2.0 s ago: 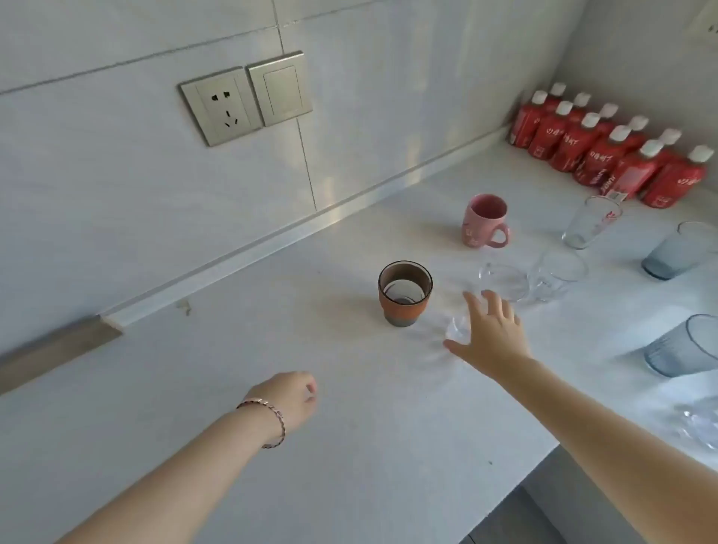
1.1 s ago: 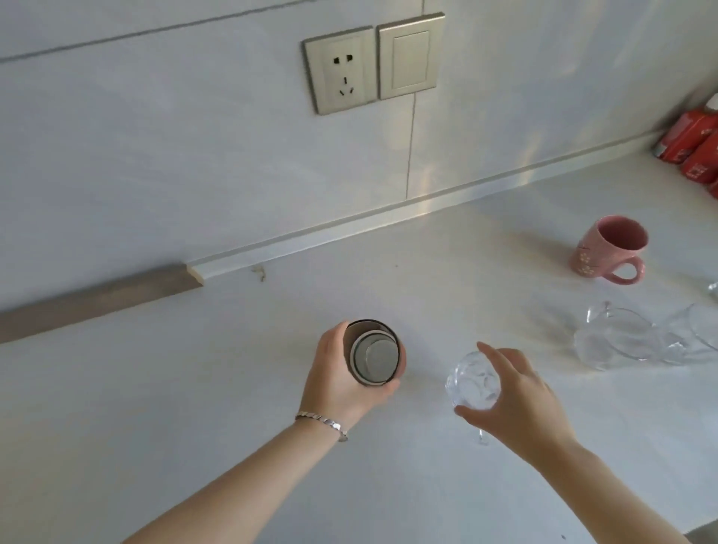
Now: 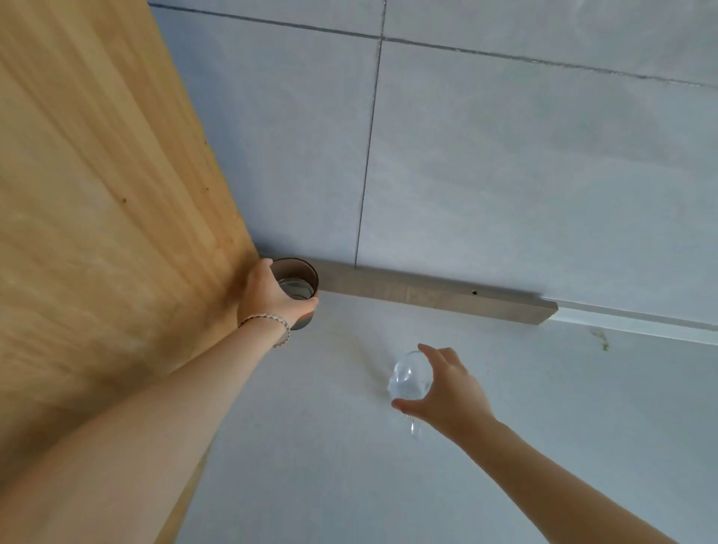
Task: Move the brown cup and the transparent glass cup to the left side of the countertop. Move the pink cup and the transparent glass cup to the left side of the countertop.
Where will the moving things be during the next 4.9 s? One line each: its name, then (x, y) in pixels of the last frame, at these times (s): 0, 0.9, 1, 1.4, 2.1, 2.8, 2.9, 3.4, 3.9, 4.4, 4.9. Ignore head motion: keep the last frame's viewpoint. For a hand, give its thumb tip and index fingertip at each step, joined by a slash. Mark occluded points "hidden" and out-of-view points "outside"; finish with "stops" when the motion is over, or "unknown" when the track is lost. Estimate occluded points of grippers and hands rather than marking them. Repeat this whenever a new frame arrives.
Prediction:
clear glass mug: (411, 380) (332, 296) stops
pink mug: outside outside outside outside outside outside outside outside (582, 498) (402, 316) (392, 304)
clear glass mug: outside outside outside outside outside outside outside outside outside (557, 458) (467, 356)
left hand: (320, 299)/(279, 264) (334, 335)/(321, 294) (383, 366)/(377, 359) (662, 505)/(650, 502) outside outside outside outside outside/(648, 509) (430, 342)/(405, 303) (408, 318)/(396, 280)
right hand: (389, 401)/(416, 340) (424, 413)/(420, 389) (479, 447)/(472, 421) outside outside outside outside outside outside (572, 493)/(542, 412) (481, 379)/(454, 325)

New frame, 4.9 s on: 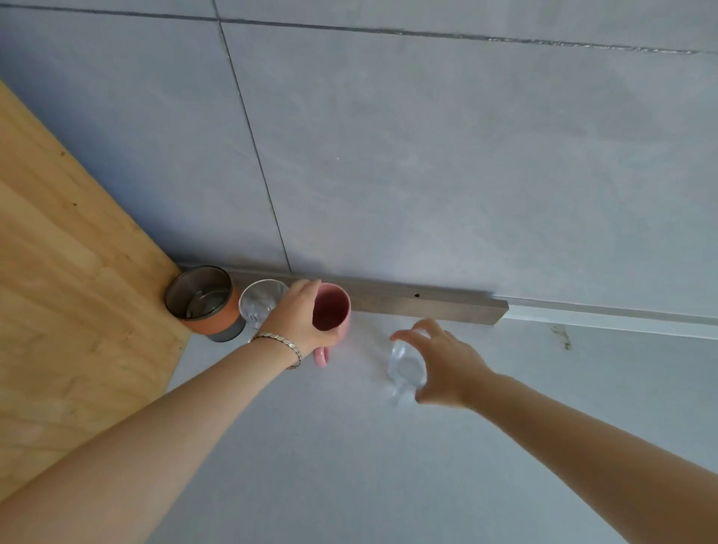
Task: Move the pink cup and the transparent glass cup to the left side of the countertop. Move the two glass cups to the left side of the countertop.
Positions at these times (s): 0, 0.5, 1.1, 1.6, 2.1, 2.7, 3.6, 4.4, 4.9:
clear glass mug: (407, 366) (380, 326) (384, 319) stops
clear glass mug: outside outside outside outside outside outside outside (265, 490) (190, 399)
ribbed blue-grey glass: outside outside outside outside outside outside outside (439, 333) (441, 331)
left hand: (337, 329)/(326, 287) (343, 320)/(326, 278) (376, 362)/(380, 344) outside outside outside outside (287, 543)/(241, 463) (213, 433)/(173, 384)
right hand: (415, 392)/(387, 333) (369, 347)/(392, 287) (481, 450)/(465, 422) outside outside outside outside (419, 343)/(449, 304) (430, 458)/(433, 414)

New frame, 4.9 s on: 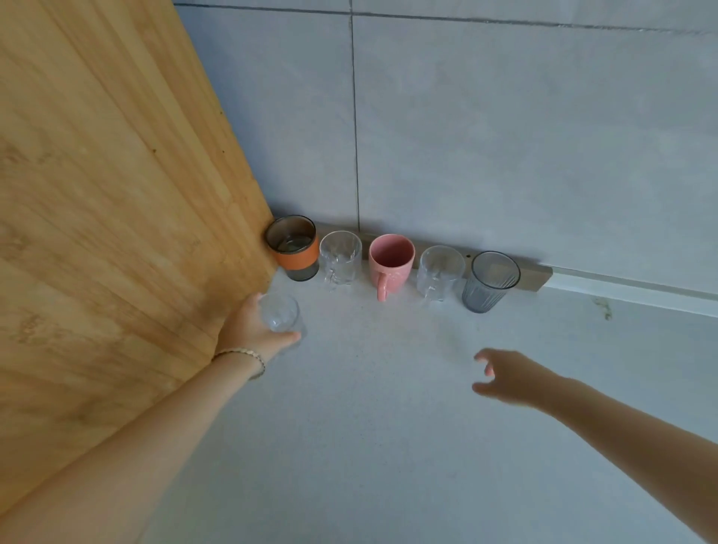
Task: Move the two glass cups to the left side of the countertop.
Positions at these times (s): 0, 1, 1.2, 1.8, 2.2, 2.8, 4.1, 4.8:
clear glass mug: (279, 315) hidden hidden hidden hidden hidden (273, 295) (273, 295)
left hand: (300, 336)/(271, 299) (533, 476)/(533, 476) outside outside outside outside outside outside
right hand: (471, 381)/(474, 352) outside/(648, 514) outside unknown

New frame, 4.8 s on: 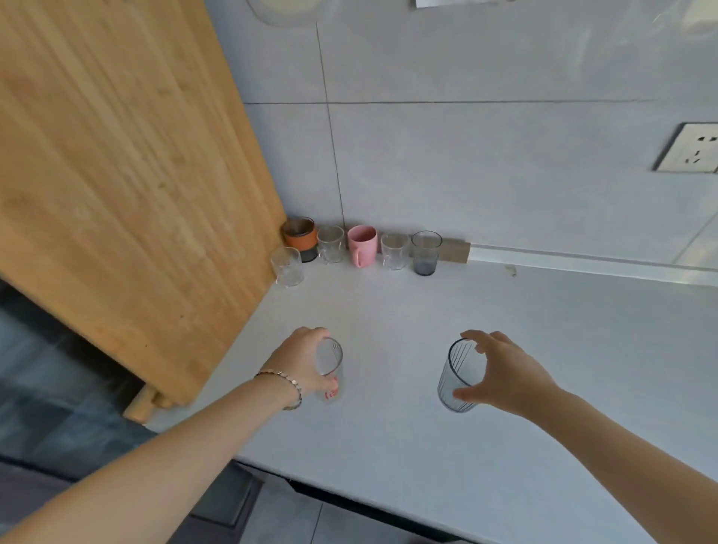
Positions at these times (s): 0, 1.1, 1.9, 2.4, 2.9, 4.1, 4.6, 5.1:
clear glass with red print: (328, 367) (323, 269) (316, 268) stops
ribbed blue-grey glass: (462, 375) (366, 285) (345, 273) stops
left hand: (340, 383)/(330, 336) (318, 270)/(328, 247) (346, 267)/(354, 260) (615, 417)/(616, 414) outside outside outside outside/(496, 517)
right hand: (451, 393)/(456, 332) (351, 285)/(372, 258) (392, 320)/(402, 315) outside unknown

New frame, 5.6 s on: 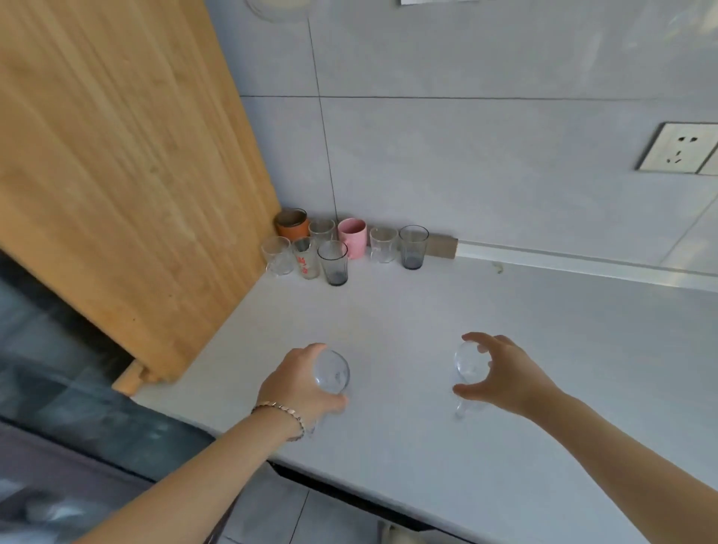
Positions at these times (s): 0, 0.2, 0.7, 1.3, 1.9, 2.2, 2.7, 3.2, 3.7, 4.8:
clear glass mug: (330, 374) (332, 320) (371, 264) stops
clear glass mug: (472, 366) (433, 319) (410, 297) (403, 272) stops
left hand: (348, 396)/(325, 340) (346, 332)/(328, 295) (375, 271)/(366, 249) (376, 269)/(374, 243) (379, 304)/(381, 307) (522, 385)/(523, 386) outside unknown
right hand: (451, 389)/(458, 335) (417, 335)/(423, 293) (390, 303)/(407, 274) (389, 278)/(409, 253) (429, 327)/(438, 324) (638, 514)/(655, 514) unknown

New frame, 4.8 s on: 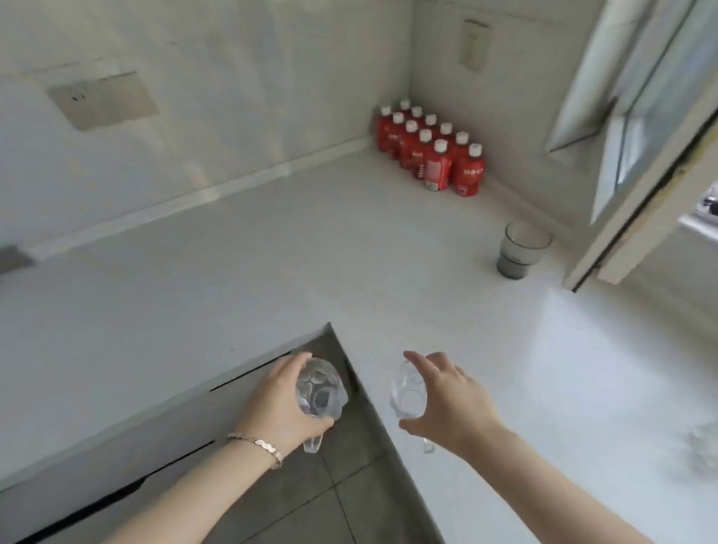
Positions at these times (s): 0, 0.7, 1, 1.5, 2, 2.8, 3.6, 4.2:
clear glass mug: (321, 391) outside outside outside outside outside hidden hidden
clear glass mug: (409, 394) outside outside outside outside outside hidden hidden
left hand: (335, 419)/(313, 351) outside outside outside outside outside (146, 407)/(161, 404) (488, 419)/(494, 415)
right hand: (397, 416)/(400, 344) outside outside outside outside outside (202, 513)/outside outside

